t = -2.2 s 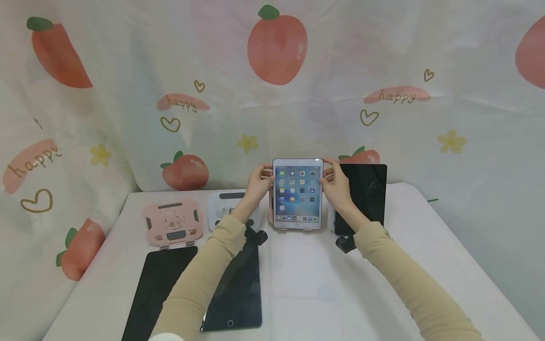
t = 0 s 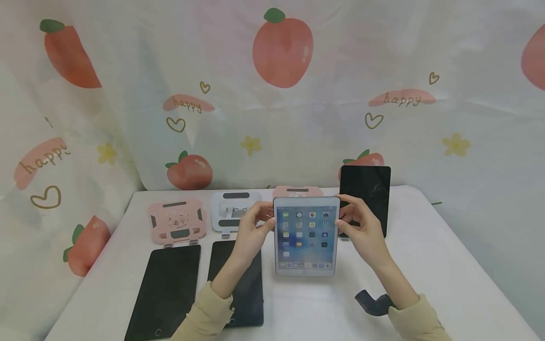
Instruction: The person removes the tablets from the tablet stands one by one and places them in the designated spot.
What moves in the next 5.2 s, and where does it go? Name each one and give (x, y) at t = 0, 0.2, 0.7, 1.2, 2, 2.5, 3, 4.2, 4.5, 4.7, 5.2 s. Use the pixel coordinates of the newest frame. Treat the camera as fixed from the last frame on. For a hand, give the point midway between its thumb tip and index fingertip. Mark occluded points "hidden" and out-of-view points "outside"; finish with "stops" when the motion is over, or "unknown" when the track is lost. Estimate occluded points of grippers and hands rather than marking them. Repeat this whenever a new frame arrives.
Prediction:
white tablet with lit screen: (306, 237) (307, 243) (307, 257) (307, 265) (306, 269) (305, 274) stops
left hand: (286, 213) (286, 219) (285, 227) (286, 233) (286, 237) (283, 240) (282, 242) (285, 245) (285, 241) (289, 241) (302, 234)
right hand: (346, 208) (347, 214) (345, 224) (344, 229) (339, 233) (337, 238) (333, 243) (333, 247) (336, 244) (340, 241) (359, 227)

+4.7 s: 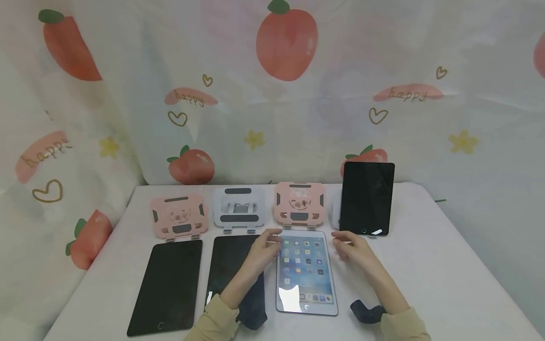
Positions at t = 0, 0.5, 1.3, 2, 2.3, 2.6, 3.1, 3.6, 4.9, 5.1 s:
left hand: (291, 237) (305, 230) (328, 214) (343, 199) (345, 190) (345, 180) (350, 173) (353, 173) (357, 178) (357, 181)
right hand: (343, 237) (362, 224) (385, 210) (406, 193) (408, 184) (411, 178) (405, 172) (402, 175) (410, 175) (410, 176)

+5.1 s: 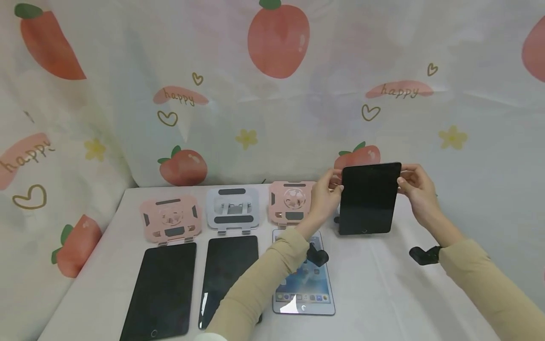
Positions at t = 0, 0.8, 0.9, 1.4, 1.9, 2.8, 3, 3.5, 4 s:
black tablet: (370, 199) (376, 219) (376, 221) (378, 241) (380, 260) (380, 277) (379, 278) stops
left hand: (352, 179) (356, 197) (357, 200) (357, 216) (356, 229) (354, 245) (353, 247) (352, 249) (351, 251)
right hand: (404, 173) (415, 192) (416, 195) (415, 210) (413, 224) (404, 240) (403, 242) (401, 245) (401, 247)

